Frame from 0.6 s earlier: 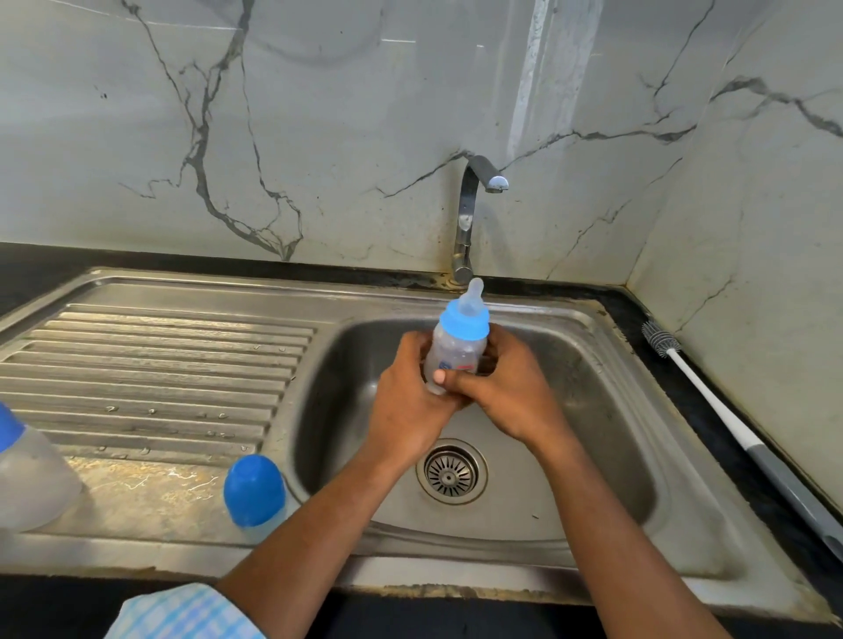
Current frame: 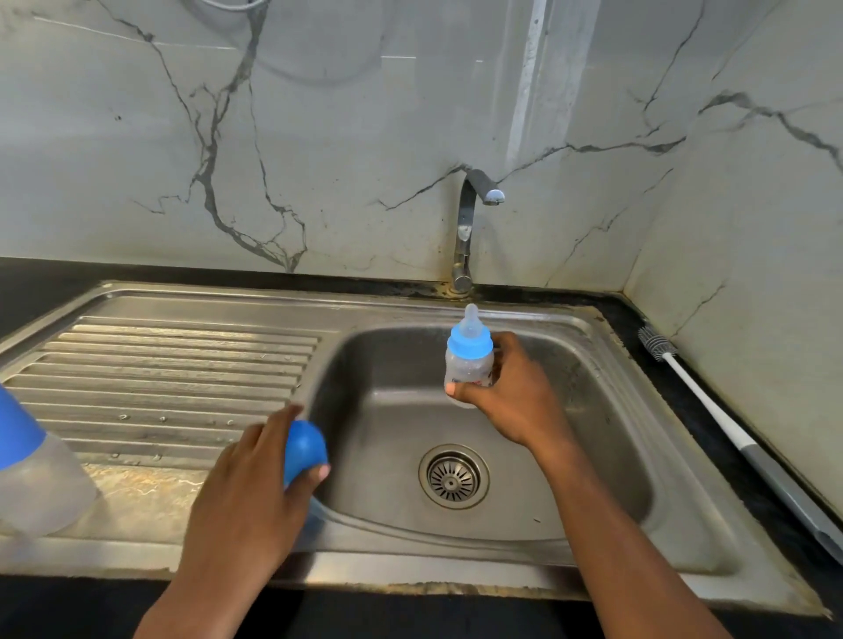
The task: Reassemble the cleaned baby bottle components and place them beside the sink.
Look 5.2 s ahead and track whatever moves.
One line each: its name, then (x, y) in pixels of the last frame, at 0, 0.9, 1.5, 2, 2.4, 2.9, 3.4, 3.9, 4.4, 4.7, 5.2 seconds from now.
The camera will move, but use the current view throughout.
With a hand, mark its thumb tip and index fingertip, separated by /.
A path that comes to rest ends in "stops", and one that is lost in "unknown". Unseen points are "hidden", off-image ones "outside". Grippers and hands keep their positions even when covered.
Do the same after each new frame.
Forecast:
small printed baby bottle with blue collar: (469, 361) (454, 381) (441, 392) (381, 372) (266, 325) (262, 333) (308, 298) (325, 293) stops
blue dome bottle cap: (302, 452) (388, 362) (412, 346) (377, 327) (263, 295) (257, 298) (308, 269) (324, 263) stops
frosted bottle with tall light blue cap: (32, 464) (32, 464) (32, 464) (32, 464) (32, 464) (32, 464) (32, 464) (32, 464) (32, 464) (32, 464) (187, 344)
left hand: (321, 470)/(300, 406) (394, 357)/(386, 352) (413, 370)/(410, 328) (366, 345)/(374, 346) (244, 338)/(254, 314) (244, 358)/(227, 321) (288, 318)/(292, 294) (300, 319)/(292, 288) (50, 509)/(39, 483) (8, 520)/outside (170, 372)/(154, 329)
right hand: (444, 385)/(475, 336) (453, 410)/(459, 361) (436, 387)/(437, 389) (374, 388)/(388, 346) (251, 350)/(278, 319) (247, 363)/(274, 326) (293, 320)/(311, 296) (326, 317)/(350, 290) (200, 407)/(205, 366) (69, 497)/(90, 423) (187, 380)/(208, 341)

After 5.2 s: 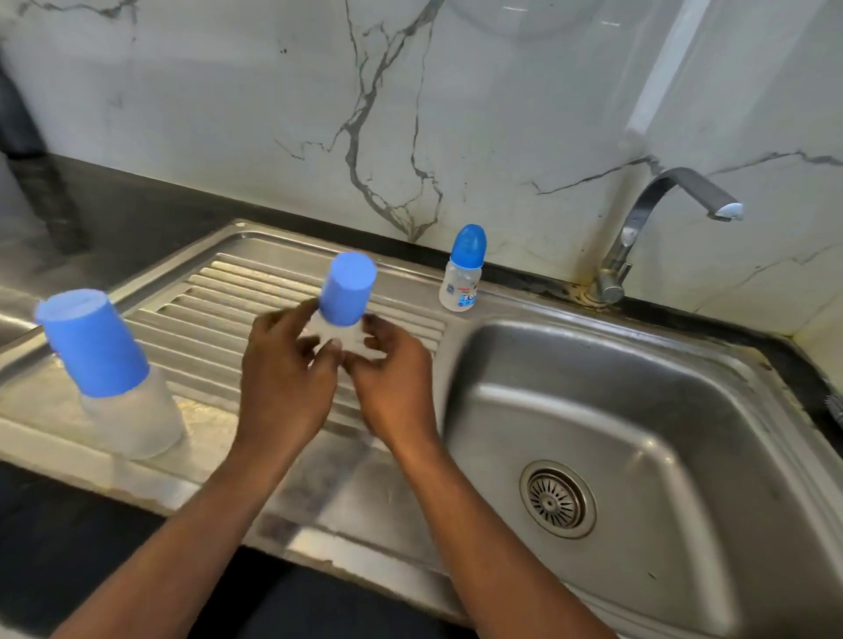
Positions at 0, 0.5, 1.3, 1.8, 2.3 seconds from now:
frosted bottle with tall light blue cap: (341, 314) (417, 247) stops
frosted bottle with tall light blue cap: (113, 378) (113, 378) (113, 378) (207, 315) (364, 239)
left hand: (335, 345)/(323, 296) (417, 254)/(405, 240) unknown
right hand: (343, 354)/(362, 314) (409, 293)/(424, 262) (269, 388)/(272, 341) (223, 362)/(235, 318) (355, 285)/(367, 250)

